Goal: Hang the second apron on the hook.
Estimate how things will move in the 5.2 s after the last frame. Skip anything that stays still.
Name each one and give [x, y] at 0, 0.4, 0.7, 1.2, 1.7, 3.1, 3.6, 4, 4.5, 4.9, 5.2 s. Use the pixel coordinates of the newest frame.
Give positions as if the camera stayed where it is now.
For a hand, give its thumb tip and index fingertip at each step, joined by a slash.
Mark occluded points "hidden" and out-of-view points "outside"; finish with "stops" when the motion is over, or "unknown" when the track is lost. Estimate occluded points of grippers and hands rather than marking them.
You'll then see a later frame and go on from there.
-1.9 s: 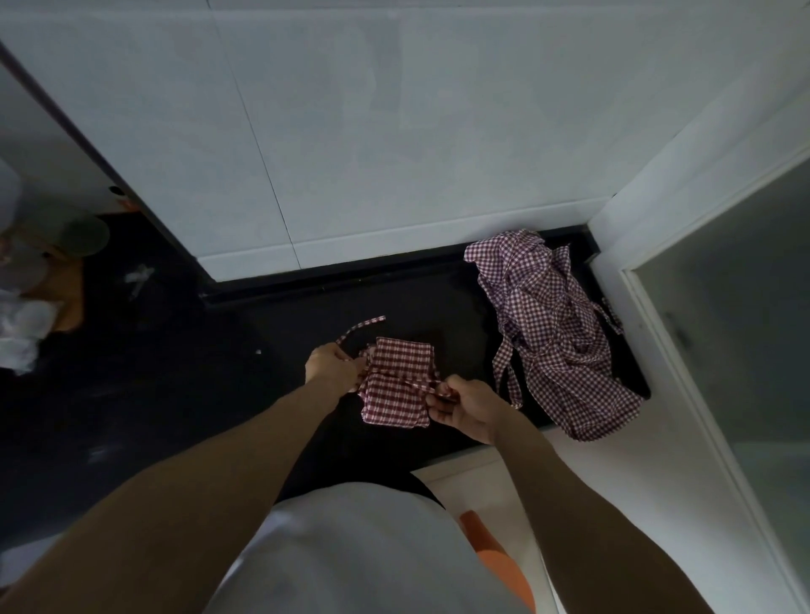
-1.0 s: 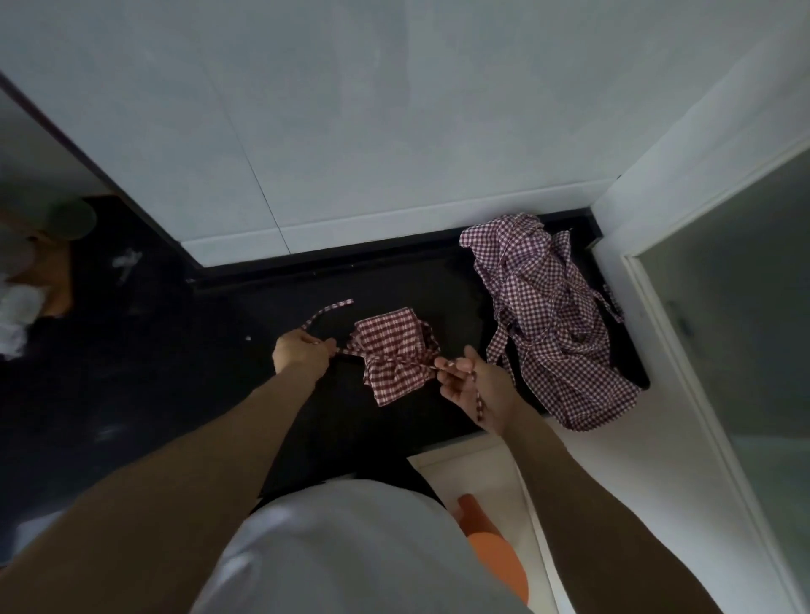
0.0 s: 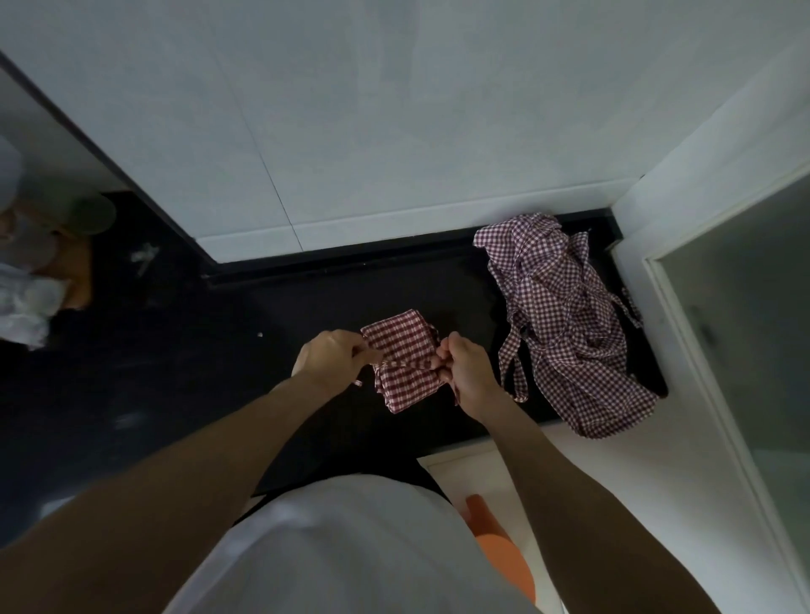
folded dark red plaid apron: [404, 360] [405, 360] [388, 372] [397, 392] [401, 395] [405, 387] [401, 395] [398, 399] [390, 382] stops
left hand: [379, 351]/[365, 360] [368, 336]/[349, 363] [387, 310]/[383, 337] [400, 347]/[408, 352] [418, 376]/[419, 380] [395, 370]/[405, 379] [391, 387]/[404, 381] [399, 347]/[403, 366] [384, 333]/[397, 355] [393, 364]/[396, 355] [392, 355]/[388, 352]
right hand: [450, 338]/[443, 353] [440, 330]/[434, 349] [402, 362]/[412, 343] [413, 351]/[411, 361] [428, 332]/[424, 349] [421, 364]/[427, 363] [395, 389]/[413, 374] [394, 387]/[406, 373] [398, 371]/[408, 370] [398, 369]/[406, 373] [391, 367]/[397, 369]

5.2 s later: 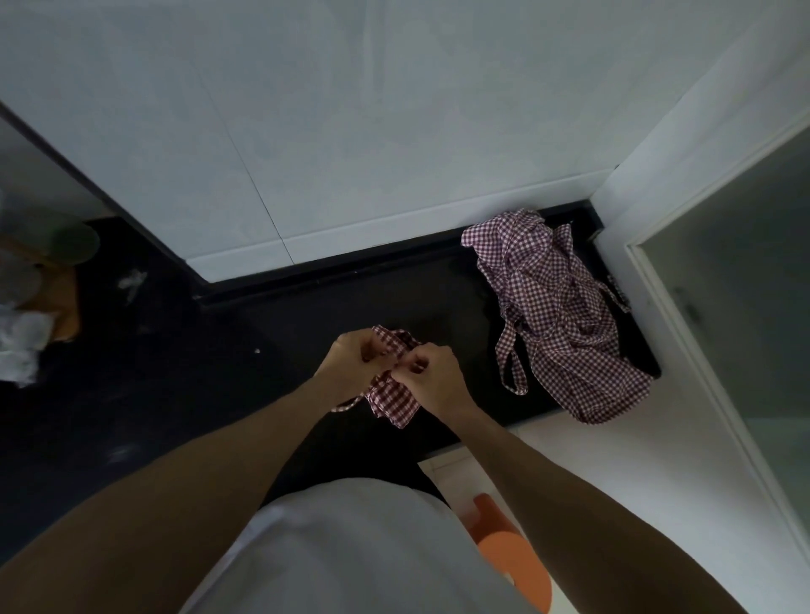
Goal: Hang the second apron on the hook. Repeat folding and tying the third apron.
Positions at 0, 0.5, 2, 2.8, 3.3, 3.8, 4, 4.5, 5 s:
folded dark red plaid apron: [390, 386] [386, 376] [403, 337] [401, 344] [486, 229] [668, 82] outside hidden hidden
left hand: [392, 359]/[388, 356] [392, 352]/[387, 355] [372, 300]/[385, 305] [379, 313]/[379, 315] [522, 159]/[524, 175] unknown
right hand: [392, 371]/[398, 373] [391, 369]/[397, 369] [448, 320]/[458, 346] [434, 331]/[439, 375] [534, 158]/[576, 113] outside unknown

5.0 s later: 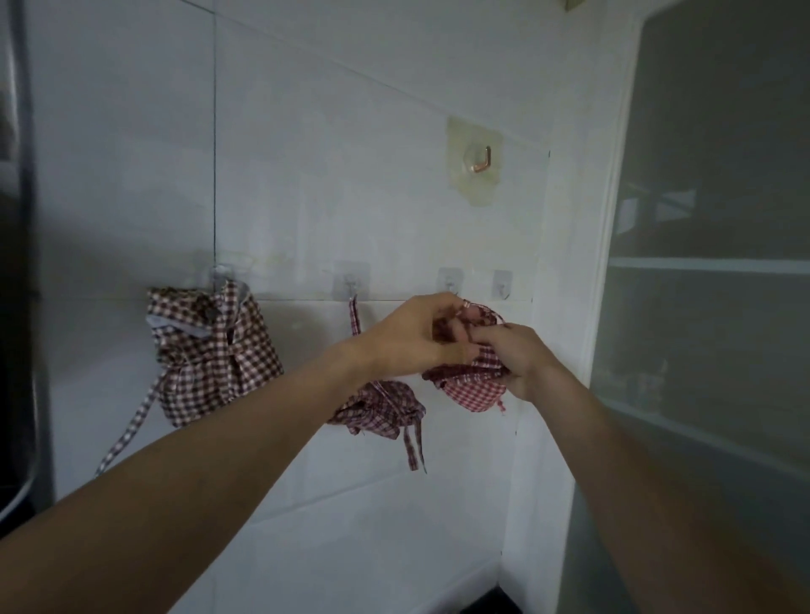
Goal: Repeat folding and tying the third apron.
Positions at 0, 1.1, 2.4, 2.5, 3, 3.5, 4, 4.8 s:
folded dark red plaid apron: [475, 356] [535, 342] [518, 366] [518, 368] [526, 367] stops
left hand: [478, 353]/[475, 329] [525, 301]/[519, 304] [504, 314]/[500, 324] [507, 322]/[500, 332] [579, 378]/[569, 395] outside outside outside
right hand: [458, 343]/[459, 339] [538, 334]/[539, 338] [506, 332]/[525, 363] [515, 340]/[533, 362] [573, 404]/[572, 410] outside outside outside

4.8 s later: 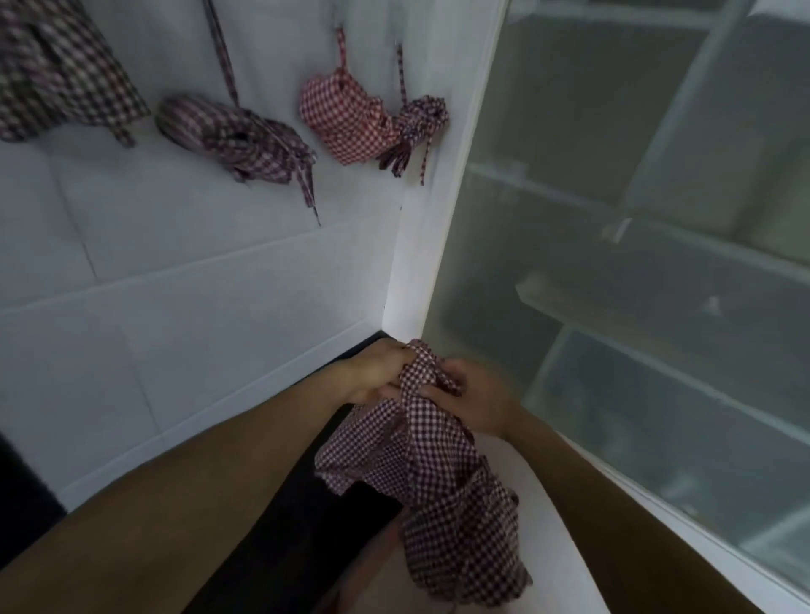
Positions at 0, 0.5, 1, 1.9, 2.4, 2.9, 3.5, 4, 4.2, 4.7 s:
purple gingham apron with daisy: [437, 475] [378, 558] [503, 533] [524, 526] [602, 454] [549, 455] [522, 490] [551, 559] [471, 519] [491, 555]
left hand: [420, 355]/[428, 368] [387, 371]/[345, 392] [510, 372]/[497, 364] [563, 387]/[515, 357] [443, 312]/[426, 325] [442, 263]/[433, 273] [457, 323]/[447, 324] [515, 229]/[531, 263] [508, 257]/[518, 273] [493, 327]/[481, 378]
right hand: [419, 390]/[428, 391] [515, 361]/[527, 384] [505, 261]/[505, 290] [621, 312]/[623, 317] [672, 277]/[688, 274] [668, 333]/[693, 338] [538, 323]/[536, 318] [506, 348]/[505, 355] [490, 338]/[455, 391] [488, 290]/[483, 303]

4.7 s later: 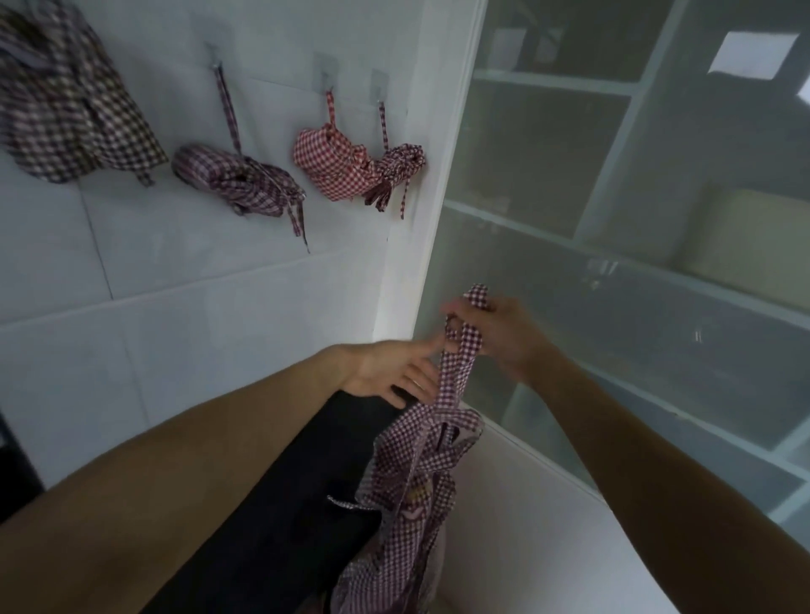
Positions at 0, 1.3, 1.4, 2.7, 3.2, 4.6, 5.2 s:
purple gingham apron with daisy: [411, 494] [404, 490] [408, 496] [382, 490] [364, 504] [415, 509] [379, 508]
left hand: [449, 337]/[445, 386] [365, 305]/[357, 332] [356, 313]/[350, 337] [432, 256]/[454, 267] [356, 271]/[369, 293] [455, 329]/[450, 333] [434, 305]/[436, 313]
right hand: [446, 306]/[443, 318] [539, 291]/[547, 296] [537, 291]/[531, 299] [401, 380]/[390, 397] [439, 390]/[443, 397] [488, 231]/[482, 228] [432, 402]/[430, 405]

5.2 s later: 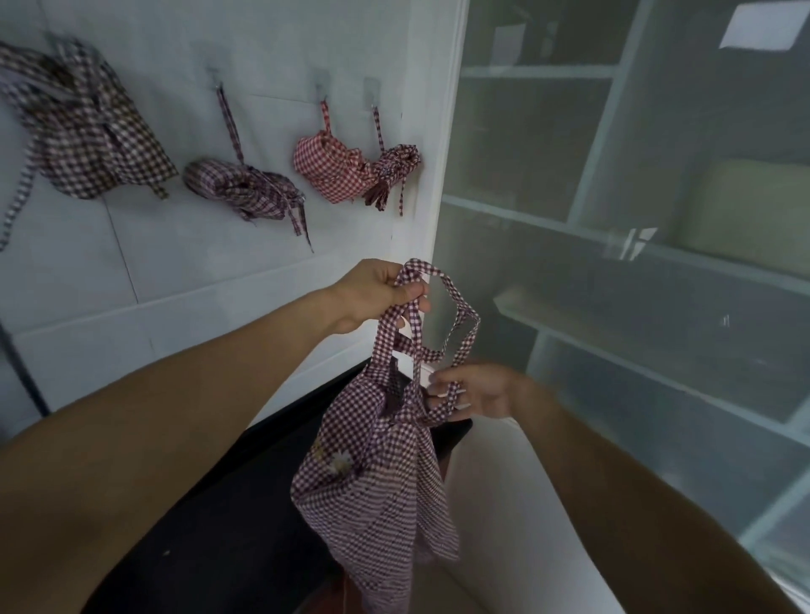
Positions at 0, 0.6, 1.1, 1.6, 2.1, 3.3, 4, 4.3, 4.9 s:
purple gingham apron with daisy: [380, 481] [422, 484] [455, 459] [441, 460] [459, 436] [310, 350] [316, 468] [300, 484] [322, 463]
left hand: [422, 289]/[425, 296] [378, 277]/[390, 293] [477, 297]/[466, 229] [481, 235]/[456, 216] [411, 314]/[419, 315] [334, 276]/[284, 280] [354, 353]/[342, 378] [291, 337]/[288, 354] [349, 410]/[341, 413]
right hand: [430, 384]/[429, 388] [527, 290]/[519, 294] [494, 232]/[496, 225] [423, 369]/[451, 318] [519, 313]/[495, 317] [441, 330]/[438, 328] [348, 416]/[338, 400] [335, 428]/[334, 413] [362, 414]/[361, 399]

